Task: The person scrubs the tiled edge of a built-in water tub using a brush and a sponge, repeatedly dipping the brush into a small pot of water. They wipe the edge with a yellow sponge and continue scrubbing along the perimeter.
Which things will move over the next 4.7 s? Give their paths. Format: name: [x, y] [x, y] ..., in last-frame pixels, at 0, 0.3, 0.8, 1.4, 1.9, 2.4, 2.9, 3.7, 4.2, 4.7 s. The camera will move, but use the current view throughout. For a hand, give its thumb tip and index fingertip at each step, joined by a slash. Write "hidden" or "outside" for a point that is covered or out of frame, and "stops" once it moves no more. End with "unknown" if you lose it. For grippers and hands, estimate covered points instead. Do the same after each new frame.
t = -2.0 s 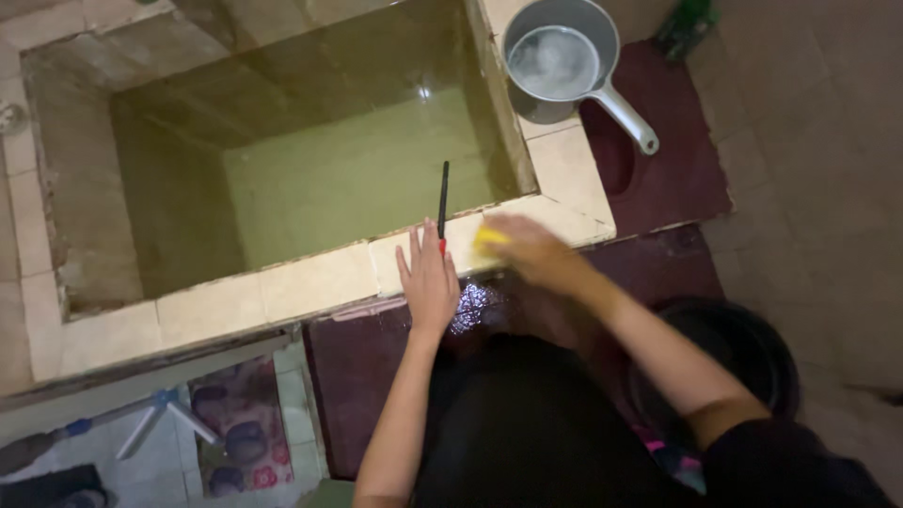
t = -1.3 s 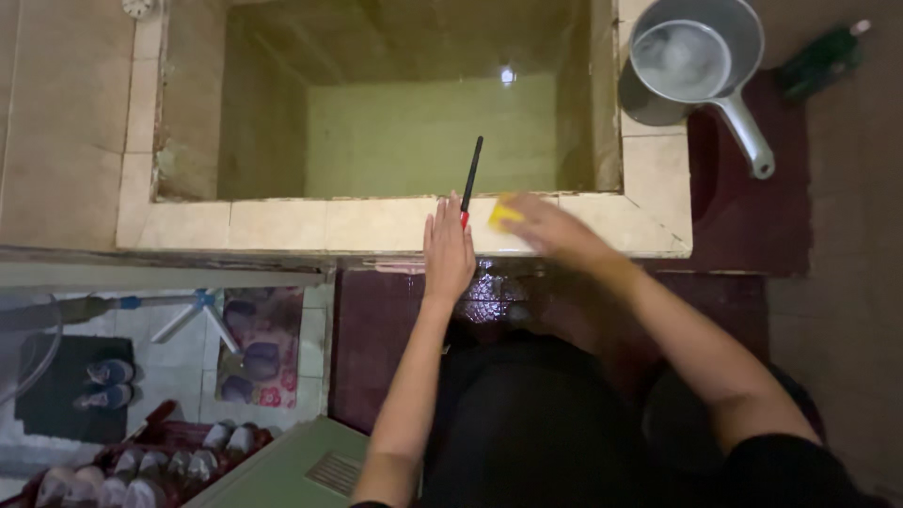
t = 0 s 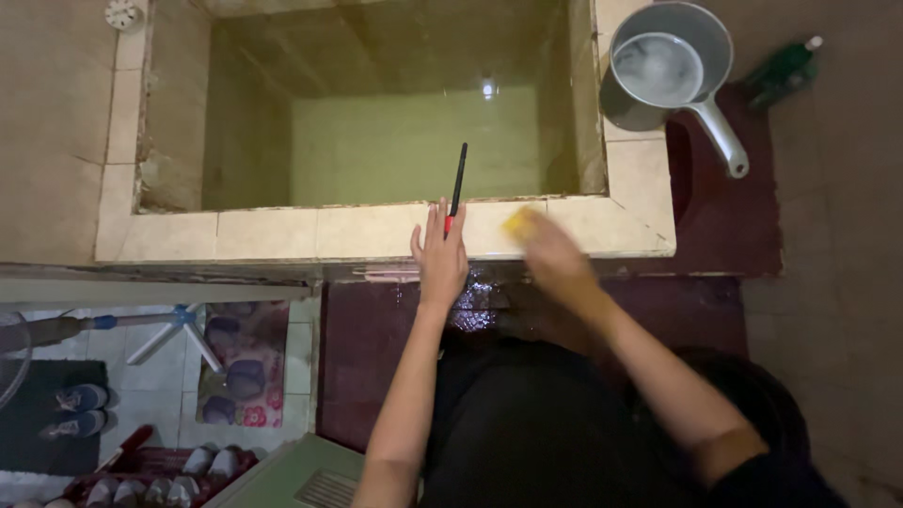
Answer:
yellow sponge: [522, 226] [463, 215] [416, 216] [402, 212] [272, 232] [307, 197] [347, 186] [500, 207] [549, 222] [636, 215]
black brush with red collar: [457, 192] [427, 194] [383, 186] [334, 188] [260, 183] [263, 182] [314, 182] [389, 197] [463, 207] [557, 187]
left hand: [456, 240]/[460, 205] [423, 248]/[421, 211] [391, 234]/[382, 206] [346, 238]/[332, 210] [276, 223]/[264, 200] [281, 223]/[268, 200] [322, 228]/[316, 198] [373, 248]/[379, 213] [438, 245]/[451, 219] [534, 232]/[540, 206]
right hand: [532, 246]/[521, 226] [480, 230]/[459, 220] [452, 229]/[424, 226] [439, 229]/[415, 214] [318, 255]/[295, 240] [353, 217]/[335, 201] [381, 207]/[380, 190] [513, 232]/[517, 206] [564, 250]/[558, 222] [615, 237]/[622, 215]

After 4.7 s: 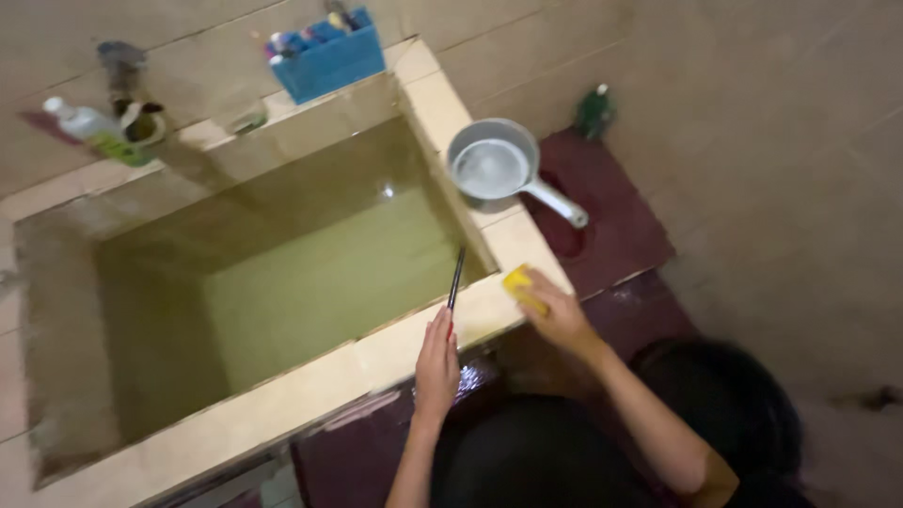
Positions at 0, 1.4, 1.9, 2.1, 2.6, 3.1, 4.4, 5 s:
yellow sponge: [523, 288] [549, 277] [549, 277] [549, 277] [549, 277] [541, 284] [550, 288] [548, 274]
black brush with red collar: [454, 288] [509, 154] [574, 96] [585, 138] [525, 207] [515, 220] [558, 200] [544, 226]
small gray pot with handle: [492, 162] [493, 155] [479, 131] [467, 122] stops
left hand: [453, 334]/[447, 310] [497, 205]/[492, 183] [498, 174]/[486, 174] [493, 160]/[479, 159] [539, 270]/[506, 253] [530, 286]/[500, 263] [551, 275]/[510, 226] [529, 272]/[516, 260]
right hand: [523, 306]/[519, 285] [506, 165]/[507, 159] [559, 102]/[558, 98] [568, 150]/[569, 141] [513, 223]/[510, 214] [508, 230]/[505, 223] [548, 207]/[554, 196] [541, 238]/[538, 231]

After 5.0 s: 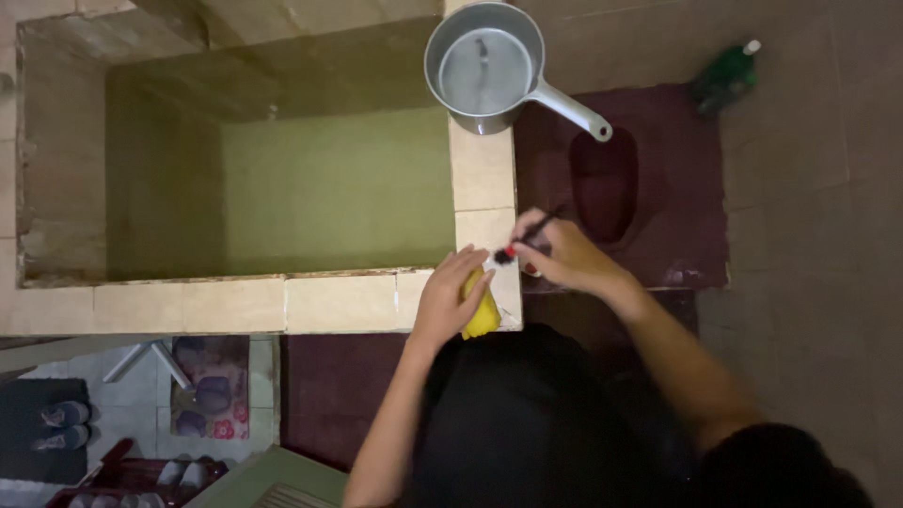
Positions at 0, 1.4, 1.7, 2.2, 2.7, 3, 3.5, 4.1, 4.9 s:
yellow sponge: [480, 308] [456, 322] [455, 319] [463, 302] [495, 319] [494, 242] [461, 304] [478, 330] [365, 322]
black brush with red collar: [531, 233] [513, 177] [491, 203] [536, 297] [586, 247] [603, 244] [607, 246] [521, 263] [501, 281]
left hand: [489, 277]/[486, 254] [476, 273]/[451, 237] [468, 270]/[455, 238] [480, 312]/[467, 267] [504, 336]/[504, 296] [501, 255]/[491, 214] [451, 321]/[453, 282] [490, 338]/[493, 298] [386, 327]/[365, 297]
right hand: [520, 246]/[521, 236] [503, 204]/[506, 187] [479, 218]/[483, 204] [520, 313]/[517, 304] [559, 252]/[570, 241] [576, 246]/[590, 235] [578, 249]/[592, 238] [509, 262]/[504, 257] [497, 285]/[480, 275]

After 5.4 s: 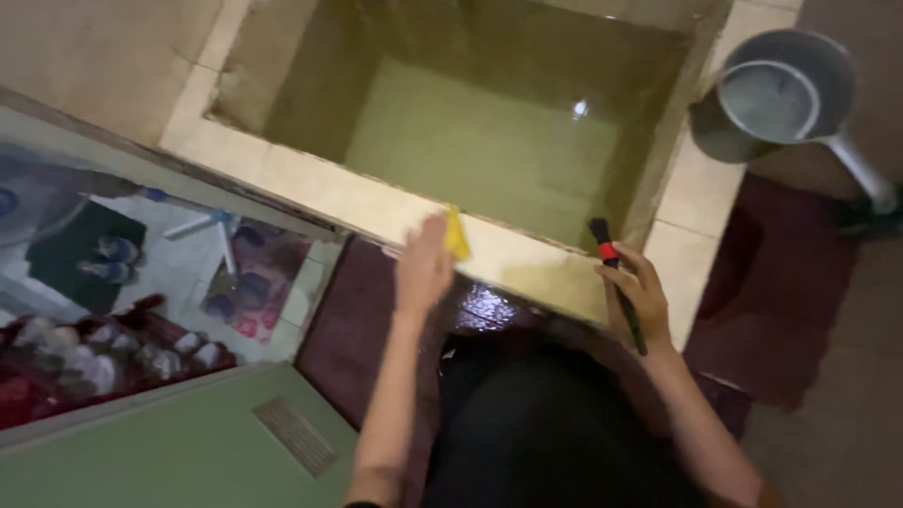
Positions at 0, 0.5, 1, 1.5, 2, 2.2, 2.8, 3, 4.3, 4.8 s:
yellow sponge: [453, 236] [429, 243] [349, 190] [289, 155] [226, 127] [216, 128] [247, 63] [271, 46] [209, 92] [197, 107]
black brush with red collar: [619, 286] [485, 271] [445, 230] [402, 179] [354, 142] [312, 145] [269, 131] [267, 134] [268, 150] [250, 130]
left hand: [448, 253]/[440, 217] [437, 254]/[441, 223] [360, 206]/[358, 179] [295, 178]/[292, 148] [243, 150]/[238, 131] [249, 158]/[239, 135] [275, 94]/[269, 69] [296, 76]/[292, 53] [246, 124]/[235, 100] [245, 139]/[233, 118]
right hand: [607, 276]/[601, 267] [476, 261]/[469, 253] [435, 224]/[429, 215] [393, 176]/[387, 169] [345, 141]/[340, 130] [304, 143]/[300, 133] [262, 130]/[256, 120] [262, 132]/[255, 120] [261, 148]/[257, 139] [243, 135]/[239, 128]

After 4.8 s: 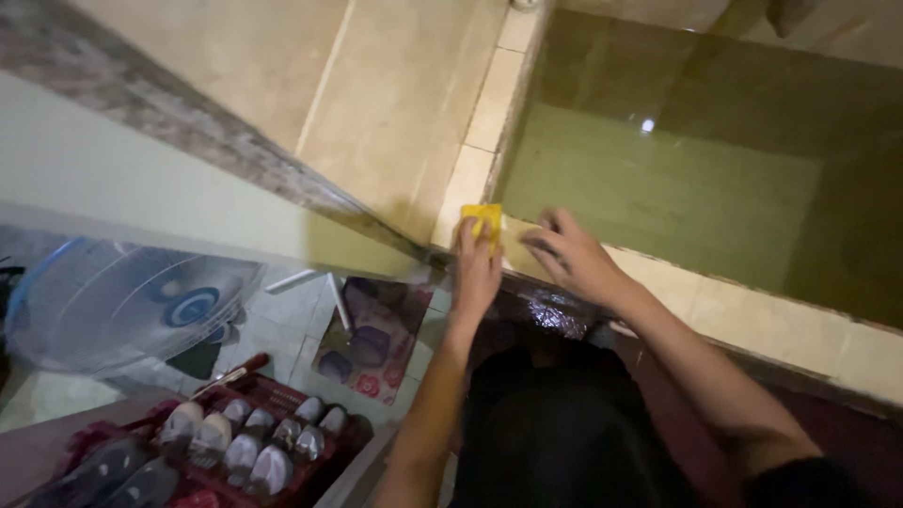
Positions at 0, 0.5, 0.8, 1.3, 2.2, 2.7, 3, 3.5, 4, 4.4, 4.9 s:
yellow sponge: [481, 223] [484, 206] [492, 193] [501, 115] [523, 260] stops
black brush with red collar: [547, 250] [516, 198] [516, 196] [508, 122] [551, 280] [534, 198] [489, 215] [503, 216] [501, 212] [502, 177] [507, 181]
left hand: [500, 245]/[486, 221] [476, 258]/[464, 231] [492, 255]/[470, 227] [497, 253]/[474, 224] [490, 257]/[471, 229] [484, 262]/[466, 239] [484, 260]/[469, 242] [486, 258]/[469, 239] [486, 246]/[470, 223] [489, 260]/[477, 240] [492, 268]/[488, 253]
right hand: [538, 255]/[528, 246] [501, 210]/[494, 192] [507, 200]/[504, 186] [494, 136]/[506, 114] [541, 286]/[526, 263] [516, 197]/[508, 195] [472, 225]/[467, 220] [488, 223]/[480, 218] [489, 224]/[480, 219] [487, 184]/[482, 179] [495, 189]/[484, 180]

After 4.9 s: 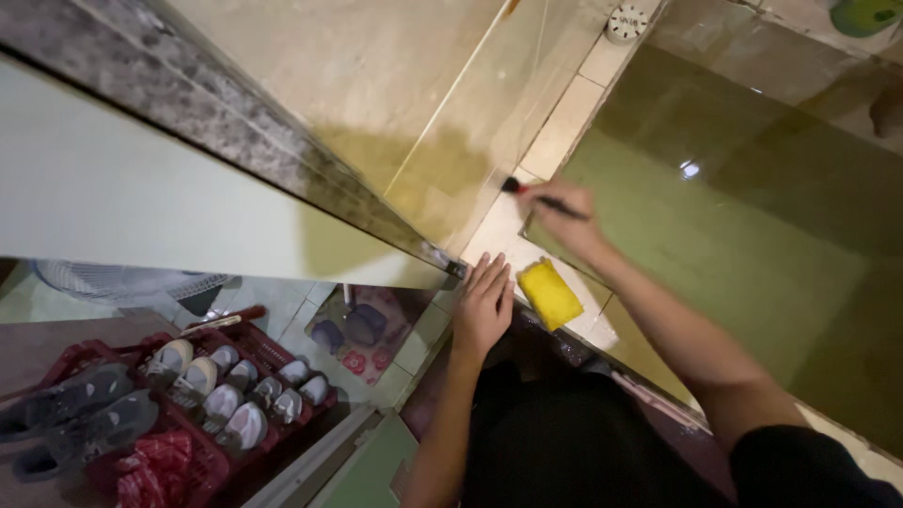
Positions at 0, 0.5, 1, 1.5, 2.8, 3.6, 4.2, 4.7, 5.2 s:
yellow sponge: [549, 294] [549, 294] [549, 294] [549, 294] [549, 294] [546, 213] [520, 201] [525, 181] [550, 281]
black brush with red collar: [546, 200] [525, 219] [504, 249] [533, 207] [521, 253] [692, 314] [759, 379] [727, 363] [718, 381]
left hand: [509, 284]/[508, 268] [507, 280]/[505, 264] [499, 286]/[483, 260] [496, 286]/[473, 256] [495, 290]/[482, 264] [533, 221]/[543, 196] [500, 216]/[505, 197] [510, 195]/[522, 167] [529, 293]/[544, 264]
right hand: [531, 205]/[522, 194] [511, 230]/[500, 217] [485, 252]/[477, 247] [517, 212]/[508, 203] [509, 263]/[500, 255] [663, 301]/[662, 292] [726, 358]/[726, 349] [694, 345]/[694, 336] [693, 362]/[693, 355]

